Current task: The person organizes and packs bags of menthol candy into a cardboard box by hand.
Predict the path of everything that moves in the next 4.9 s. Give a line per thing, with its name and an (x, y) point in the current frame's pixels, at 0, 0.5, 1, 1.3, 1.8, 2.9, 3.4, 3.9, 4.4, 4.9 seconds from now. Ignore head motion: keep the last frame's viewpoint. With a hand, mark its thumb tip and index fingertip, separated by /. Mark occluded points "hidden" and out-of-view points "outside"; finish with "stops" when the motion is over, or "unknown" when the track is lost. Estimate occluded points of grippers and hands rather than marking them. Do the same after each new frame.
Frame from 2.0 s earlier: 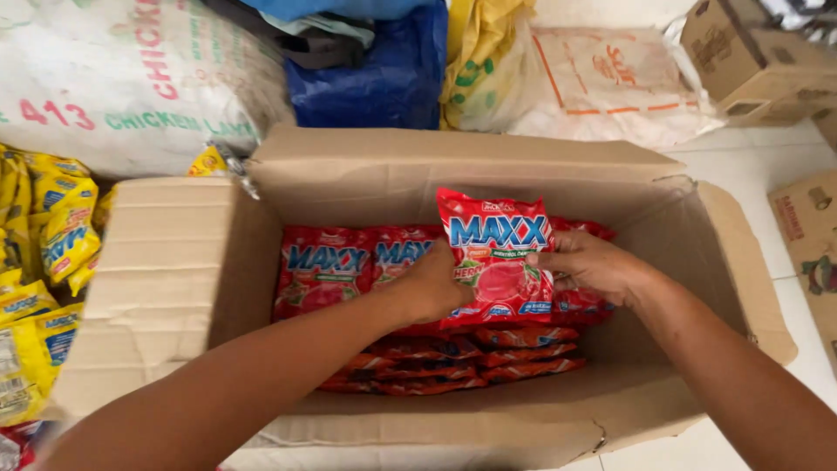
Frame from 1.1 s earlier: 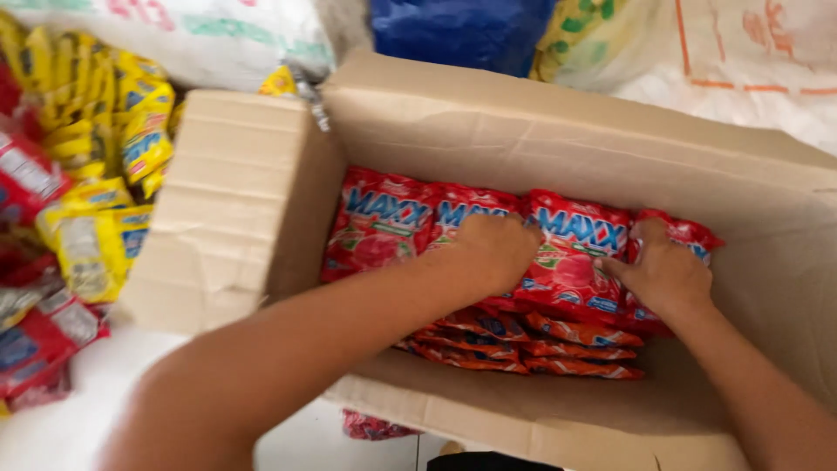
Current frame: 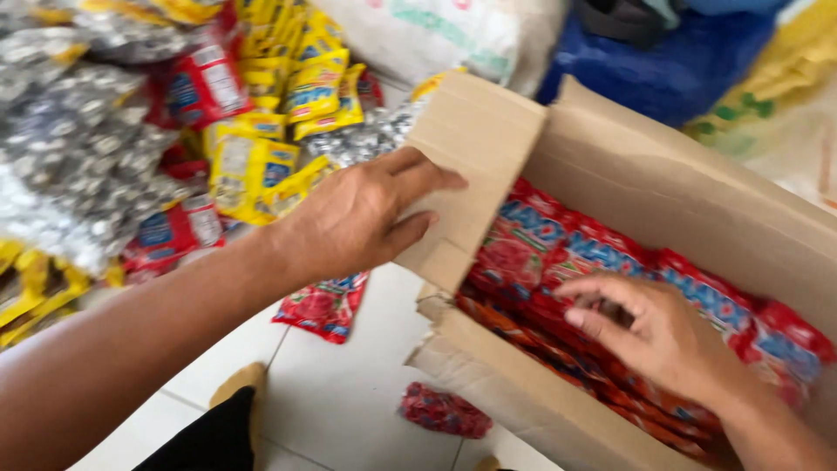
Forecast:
red Maxx cherry candy bag: (324, 304) (324, 304) (326, 292) (333, 299) (324, 317) (231, 295) (679, 177) (555, 271) (513, 280) (516, 311)
left hand: (425, 219)/(450, 182) (314, 293)/(290, 263) (324, 302)/(302, 280) (334, 313)/(311, 296) (320, 323)/(322, 300) (197, 280)/(245, 228) (533, 211)/(542, 116) (516, 259)/(526, 201) (480, 256)/(481, 242) (520, 239)/(526, 218)
right hand: (576, 320)/(565, 294) (343, 420)/(334, 384) (360, 337)/(370, 325) (367, 335)/(377, 326) (348, 331)/(347, 320) (286, 326)/(289, 295) (635, 245)/(635, 189) (561, 280)/(547, 278) (506, 292)/(497, 284) (532, 310)/(518, 285)

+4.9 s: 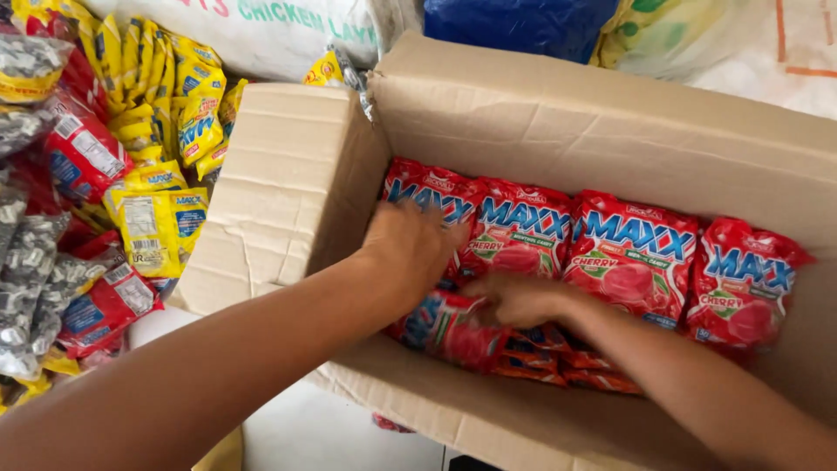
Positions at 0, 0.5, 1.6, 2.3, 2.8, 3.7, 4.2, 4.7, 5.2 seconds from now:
red Maxx cherry candy bag: (451, 327) (429, 312) (526, 203) (528, 228) (531, 228) (322, 266) (322, 266) (322, 266) hidden
left hand: (423, 256)/(430, 227) (396, 276)/(400, 268) (486, 234)/(437, 263) (477, 240)/(476, 202) (484, 236)/(492, 208) (449, 261)/(455, 227) (123, 217)/(125, 184) (227, 197)/(200, 162) (237, 194)/(204, 163)
right hand: (476, 315)/(461, 289) (456, 318)/(447, 294) (570, 209)/(563, 189) (548, 260)/(562, 265) (538, 281)/(532, 224) (563, 295)/(548, 233) (409, 325)/(386, 291) (209, 255)/(191, 229) (249, 163)/(256, 117)

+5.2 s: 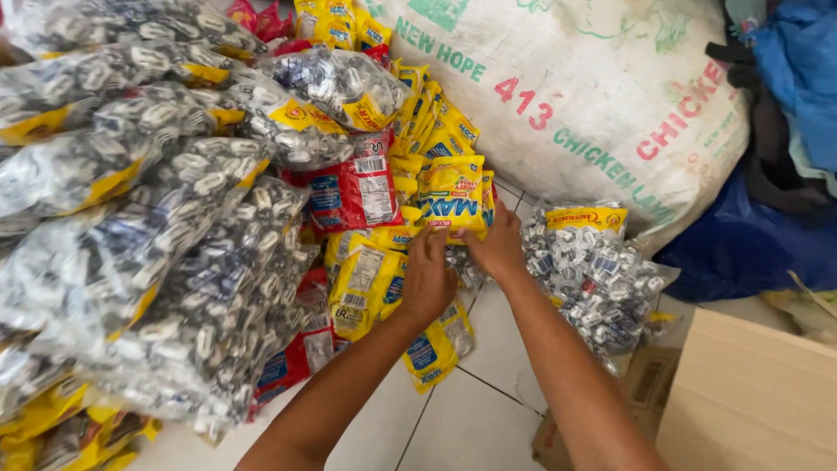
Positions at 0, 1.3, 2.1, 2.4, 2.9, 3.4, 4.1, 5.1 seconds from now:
red Maxx cherry candy bag: hidden (486, 211) (484, 318) (418, 441) (405, 438) stops
red Maxx cherry candy bag: (351, 190) (351, 190) (351, 190) (369, 189) (439, 320) (434, 442) (454, 435) (454, 435)
clear bags of silver-wrapped candy: (196, 301) (196, 301) (196, 301) (196, 301) (196, 301) (196, 301) (190, 309) (341, 338)
left hand: (450, 269)/(444, 227) (445, 233)/(452, 218) (453, 255)/(432, 214) (389, 234)/(371, 185) (423, 357)/(434, 337) (403, 450)/(398, 408) (158, 292)/(69, 274) (346, 391)/(325, 327)
right hand: (461, 238)/(494, 202) (477, 217)/(481, 225) (501, 312)/(517, 297) (431, 415)/(435, 401) (469, 369)/(463, 351) (454, 407)/(467, 382) (261, 292)/(287, 245) (398, 329)/(376, 320)

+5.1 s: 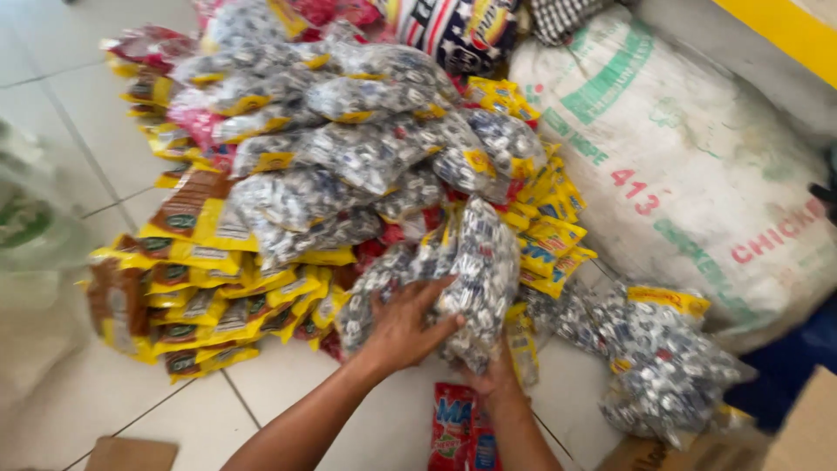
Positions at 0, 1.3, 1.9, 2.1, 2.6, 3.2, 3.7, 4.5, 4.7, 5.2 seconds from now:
clear bags of silver-wrapped candy: (464, 281) (731, 311) (697, 320) stops
clear bag of silver-wrapped candy: (373, 298) (373, 298) (373, 298) (384, 326) (384, 339) (666, 254) (612, 247) stops
red Maxx cherry candy bag: hidden (392, 296) (392, 296) (392, 296) (392, 296) (392, 296) (390, 302) (375, 313) (377, 328) (480, 401)
red Maxx cherry candy bag: (412, 329) (412, 329) (412, 329) (412, 329) (412, 329) (412, 329) (412, 329) (391, 350) (391, 377) (447, 407)
left hand: (460, 317)/(450, 274) (696, 321)/(701, 288) (427, 332)/(428, 312) (372, 337)/(371, 325) (365, 359)/(353, 355) (434, 324)/(432, 300) (379, 328)/(355, 304) (371, 325)/(335, 311) (374, 351)/(342, 329) (453, 420)/(453, 398)
right hand: (486, 307)/(465, 299) (709, 321)/(765, 331) (523, 334)/(545, 320) (417, 359)/(424, 337) (373, 372)/(390, 338) (681, 250)/(680, 246) (604, 258)/(634, 256) (384, 313)/(412, 268) (384, 343)/(415, 298) (499, 402)/(510, 375)

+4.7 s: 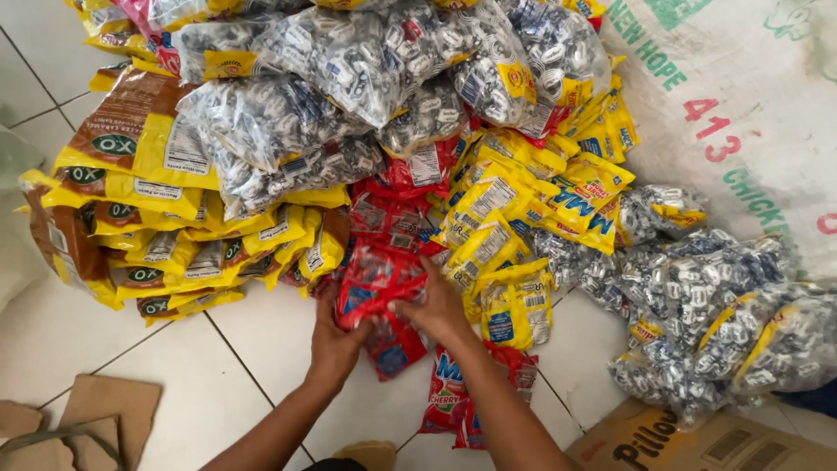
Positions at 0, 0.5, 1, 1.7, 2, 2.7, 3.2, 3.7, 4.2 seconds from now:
red Maxx cherry candy bag: (381, 285) (489, 372) (503, 378) (494, 363) (489, 342) (566, 377) outside outside (726, 423)
red Maxx cherry candy bag: (394, 343) (454, 382) (475, 424) stops
left hand: (375, 316)/(340, 286) (462, 407)/(462, 378) (478, 391)/(476, 366) (474, 373)/(478, 368) (469, 353)/(479, 351) (541, 414)/(546, 348) outside outside (747, 437)/(768, 410)
right hand: (388, 307)/(426, 253) (510, 374)/(525, 343) (547, 397)/(552, 385) (515, 424)/(529, 380) (532, 403)/(542, 368) outside/(647, 426) outside outside (751, 470)/(745, 466)

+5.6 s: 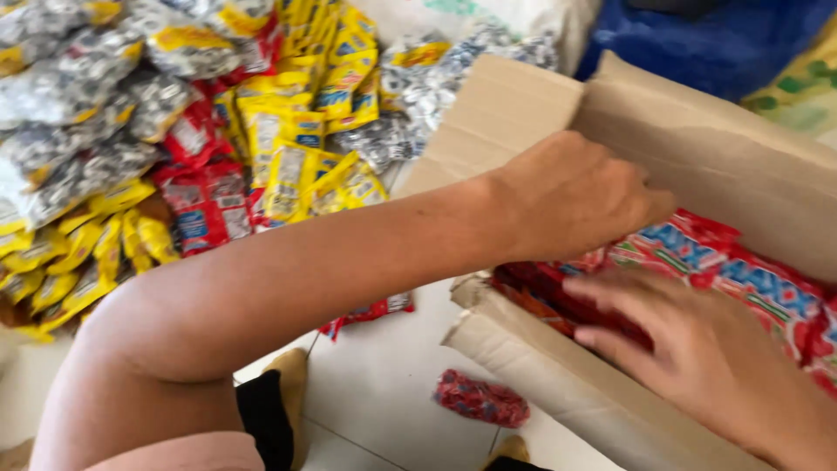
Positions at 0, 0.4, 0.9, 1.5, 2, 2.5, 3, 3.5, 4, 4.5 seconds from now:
red Maxx cherry candy bag: (343, 322) (343, 322) (325, 299) (347, 286) (351, 263) (373, 236) (360, 237) (356, 255) (328, 225) (406, 214)
left hand: (607, 229)/(623, 205) (440, 179)/(475, 145) (321, 273)/(334, 229) (309, 297)/(324, 251) (325, 276)/(338, 269) (330, 293)/(344, 261) (342, 266)/(346, 245) (322, 279)/(335, 241) (286, 250)/(300, 230) (290, 253)/(323, 185)
right hand: (588, 340)/(578, 285) (389, 418)/(385, 388) (344, 339)/(358, 335) (371, 310)/(370, 314) (385, 263)/(387, 256) (393, 248)/(380, 248) (375, 277)/(384, 296) (362, 272)/(374, 251) (359, 251)/(384, 223) (439, 294)/(545, 72)

